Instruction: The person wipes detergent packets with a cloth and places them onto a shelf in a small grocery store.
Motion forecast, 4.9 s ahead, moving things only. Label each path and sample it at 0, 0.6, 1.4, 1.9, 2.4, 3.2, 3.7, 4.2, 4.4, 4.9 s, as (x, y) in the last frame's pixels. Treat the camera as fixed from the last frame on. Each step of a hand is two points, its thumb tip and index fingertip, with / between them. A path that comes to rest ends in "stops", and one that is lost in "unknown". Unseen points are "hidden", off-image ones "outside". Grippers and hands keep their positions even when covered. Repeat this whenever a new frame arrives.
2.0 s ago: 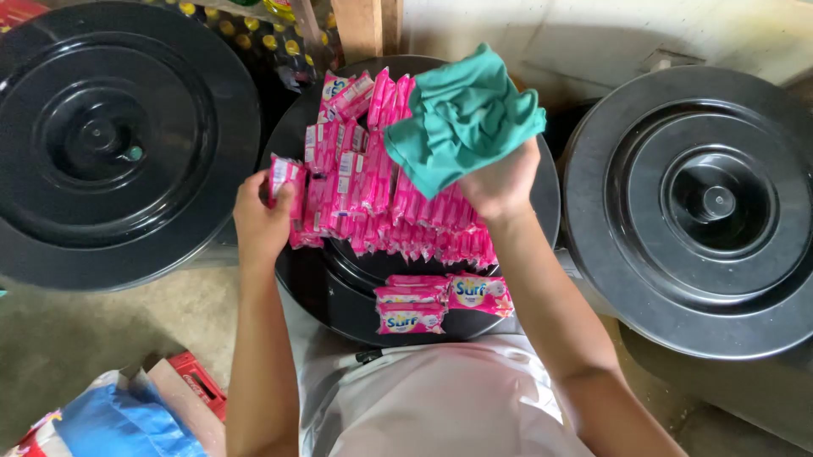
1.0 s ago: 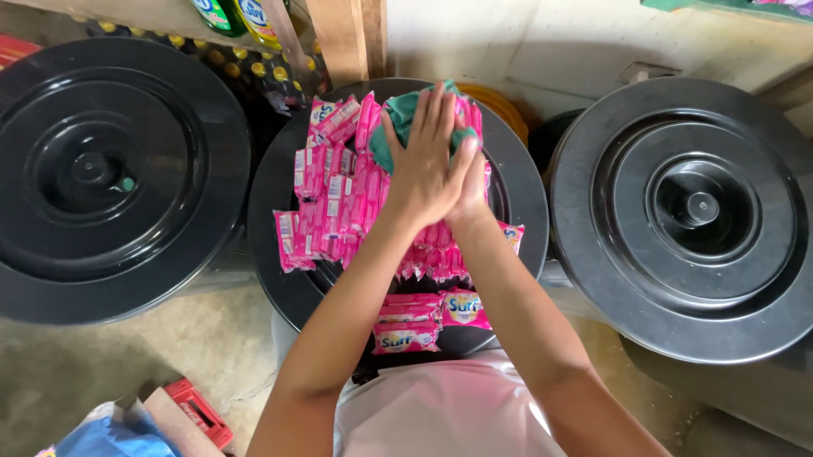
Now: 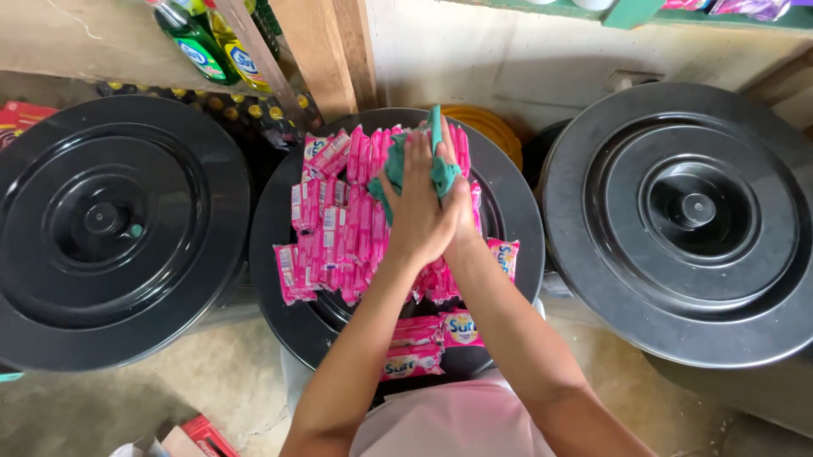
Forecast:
green cloth: (426, 163) (426, 149) (416, 174) (426, 173) (398, 169) (369, 157) (363, 155) (367, 137) (370, 172) (437, 161)
pink Surf detergent packet: (423, 131) (416, 113) (388, 134) (404, 138) (397, 125) (371, 123) (371, 129) (370, 136) (370, 139) (360, 149)
left hand: (463, 183)/(418, 135) (437, 147)/(404, 111) (360, 135)/(384, 114) (386, 143)/(390, 126) (388, 150)/(397, 119) (353, 171)/(357, 142) (357, 159)/(378, 130) (367, 154)/(390, 131) (352, 175)/(364, 129) (345, 148)/(381, 115)
right hand: (447, 149)/(443, 118) (436, 154)/(425, 121) (426, 156)/(416, 124) (436, 152)/(422, 121) (406, 179)/(416, 129) (337, 200)/(332, 153) (352, 168)/(369, 119) (372, 131)/(370, 103) (346, 203)/(359, 145) (436, 164)/(445, 140)

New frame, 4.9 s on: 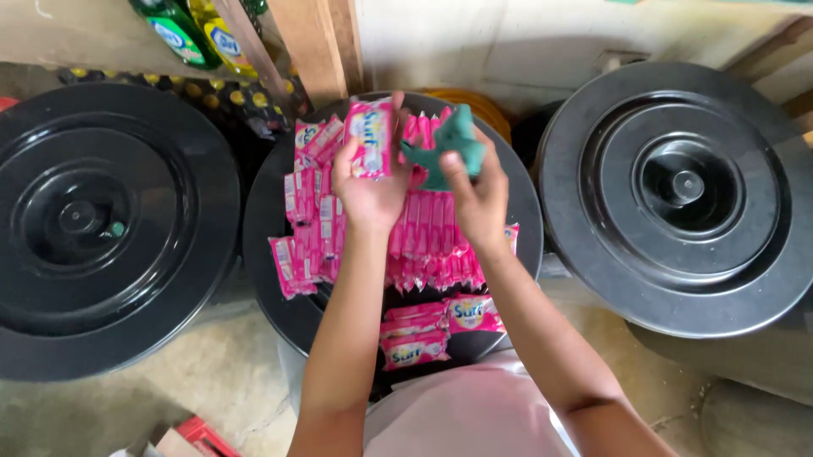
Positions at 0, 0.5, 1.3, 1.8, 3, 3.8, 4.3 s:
green cloth: (450, 150) (439, 189) (434, 207) (443, 184) (434, 180) (419, 149) (405, 165)
pink Surf detergent packet: (370, 138) (422, 138) (439, 140) (465, 75) hidden hidden hidden
pink Surf detergent packet: (286, 265) (286, 265) (286, 265) (286, 265) (286, 265) (286, 265) (290, 247)
left hand: (355, 137)/(391, 102) (414, 151)/(420, 122) (422, 151)/(431, 139) (393, 136)/(429, 119) (397, 131)/(417, 112) (370, 130)/(372, 114) (299, 243)/(279, 234)
right hand: (449, 153)/(456, 128) (424, 183)/(446, 136) (447, 172)/(460, 132) (468, 122)/(487, 60) outside (403, 167)/(408, 139) (409, 157)/(409, 143)

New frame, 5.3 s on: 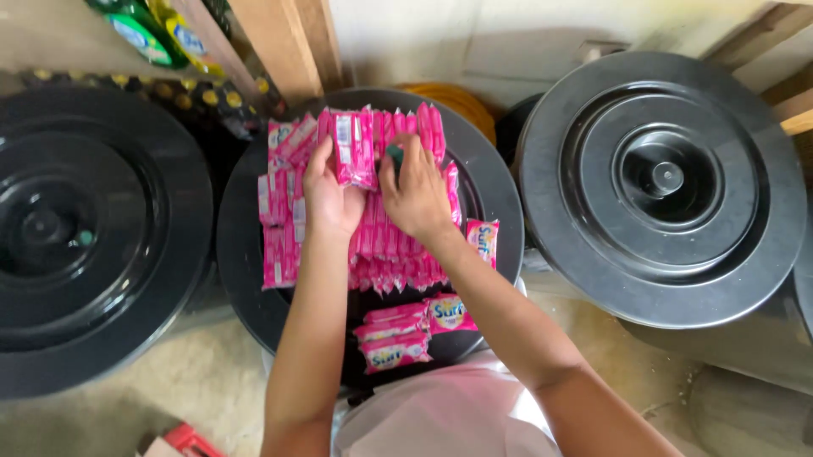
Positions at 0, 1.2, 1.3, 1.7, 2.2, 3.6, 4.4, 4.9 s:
green cloth: (395, 155) (392, 118) (392, 116) (370, 125) (351, 175) (372, 157) (357, 173) (330, 182)
pink Surf detergent packet: (352, 147) (395, 125) (393, 122) (367, 119) (334, 114) (353, 160) (357, 160) (338, 127)
left hand: (318, 134)/(340, 120) (367, 130)/(390, 102) (365, 128)/(384, 101) (355, 130)/(370, 103) (310, 116)/(329, 81) (341, 150)/(343, 110) (340, 141)/(357, 119) (315, 135)/(338, 102)
right hand: (385, 158)/(400, 143) (393, 136)/(415, 96) (394, 135)/(416, 95) (370, 152)/(370, 113) (345, 188)/(336, 146) (372, 159)/(372, 115) (361, 174)/(350, 143) (341, 196)/(323, 162)

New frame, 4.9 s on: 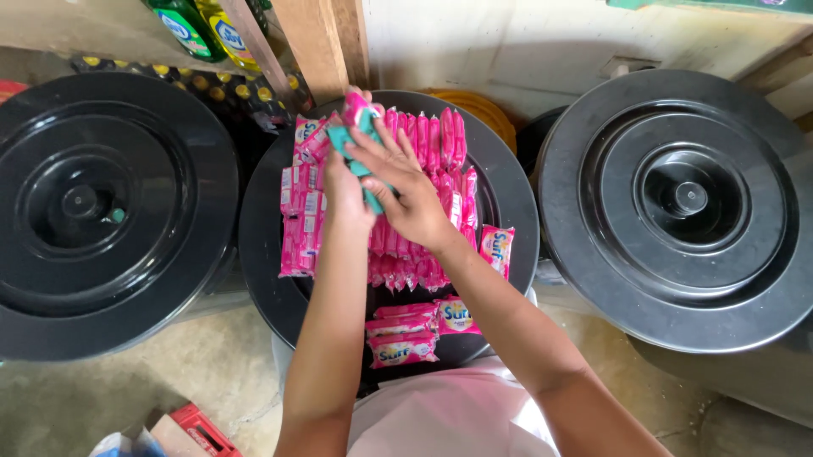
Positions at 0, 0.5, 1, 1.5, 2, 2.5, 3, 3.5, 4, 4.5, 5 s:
green cloth: (357, 152) (359, 155) (377, 146) (389, 150) (389, 163) stops
pink Surf detergent packet: (360, 121) (352, 126) (364, 160) (378, 168) (335, 155) (346, 156) (354, 153) (348, 159) (342, 154) (358, 157) (366, 157)
left hand: (337, 127)/(360, 97) (326, 125)/(356, 99) (340, 136)/(369, 110) (353, 148)/(378, 126) (302, 151)/(314, 115) (334, 151)/(311, 116) (341, 154)/(312, 120) (347, 165)/(312, 124) (334, 160)/(300, 125) (355, 167)/(321, 119) (350, 163)/(329, 131)
right hand: (360, 185)/(344, 151) (367, 178)/(352, 149) (387, 152)/(386, 112) (388, 149)/(384, 115) (415, 134)/(419, 107) (371, 170)/(364, 141) (390, 154)/(383, 128) (391, 154)/(386, 145) (393, 152)/(391, 141) (383, 159)/(380, 156) (393, 158)/(387, 157)

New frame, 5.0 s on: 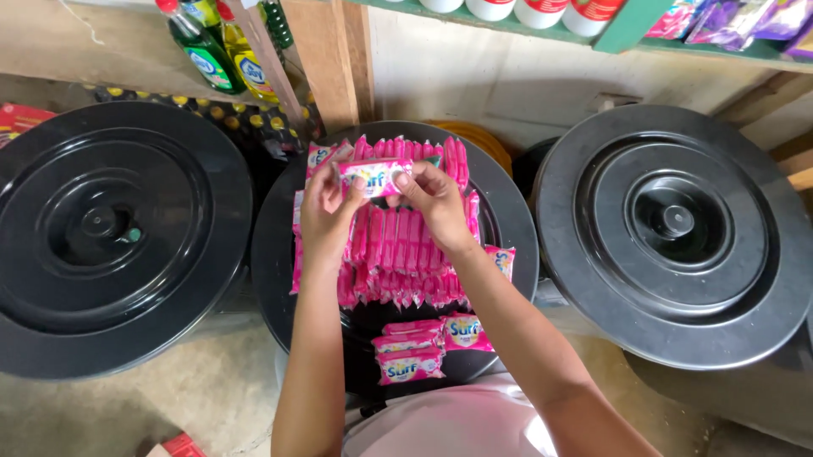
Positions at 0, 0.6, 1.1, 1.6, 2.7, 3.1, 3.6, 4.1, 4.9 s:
green cloth: (422, 168) (409, 176) (398, 184) (388, 172) (388, 172) (388, 172) (390, 173) (401, 171) (407, 170)
pink Surf detergent packet: (376, 178) (368, 174) outside outside hidden hidden hidden hidden hidden
pink Surf detergent packet: (299, 267) (299, 267) (299, 267) (299, 267) (299, 267) (299, 267) (299, 267) (322, 246) (363, 172)
left hand: (362, 183)/(343, 155) (350, 176)/(342, 147) (426, 187)/(422, 153) (438, 212)/(429, 197) (434, 212)/(424, 202) (434, 211)/(424, 201) (352, 179)/(345, 157) (327, 243)/(316, 231) (335, 156)/(359, 139)
right hand: (401, 178)/(395, 178) (396, 192)/(395, 137) (526, 37)/outside outside outside outside (405, 190)/(403, 163) (406, 181)/(412, 148) (412, 171)/(425, 167)

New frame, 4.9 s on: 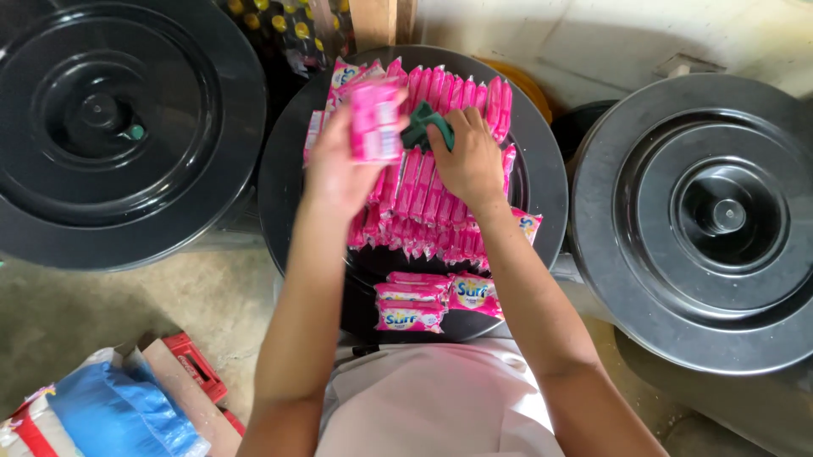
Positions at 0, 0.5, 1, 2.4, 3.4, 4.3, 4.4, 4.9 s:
green cloth: (426, 128) (438, 141) (421, 101) (435, 103) (460, 110) (437, 109) (441, 120) (448, 98)
pink Surf detergent packet: (375, 123) (410, 106) (417, 83) (416, 140) (406, 106) (405, 123) (405, 125) (364, 115)
left hand: (343, 96)/(376, 80) (389, 86)/(411, 57) (400, 96)/(427, 71) (404, 100)/(437, 95) (424, 101)/(413, 60) (389, 84)/(428, 79) (393, 85)/(428, 88) (339, 97)/(363, 84)
right hand: (430, 129)/(446, 127) (438, 142)/(437, 131) (419, 112)/(430, 87) (428, 94)/(426, 98) (477, 82)/(468, 62) (434, 102)/(421, 90) (440, 100)/(427, 90) (459, 90)/(468, 73)

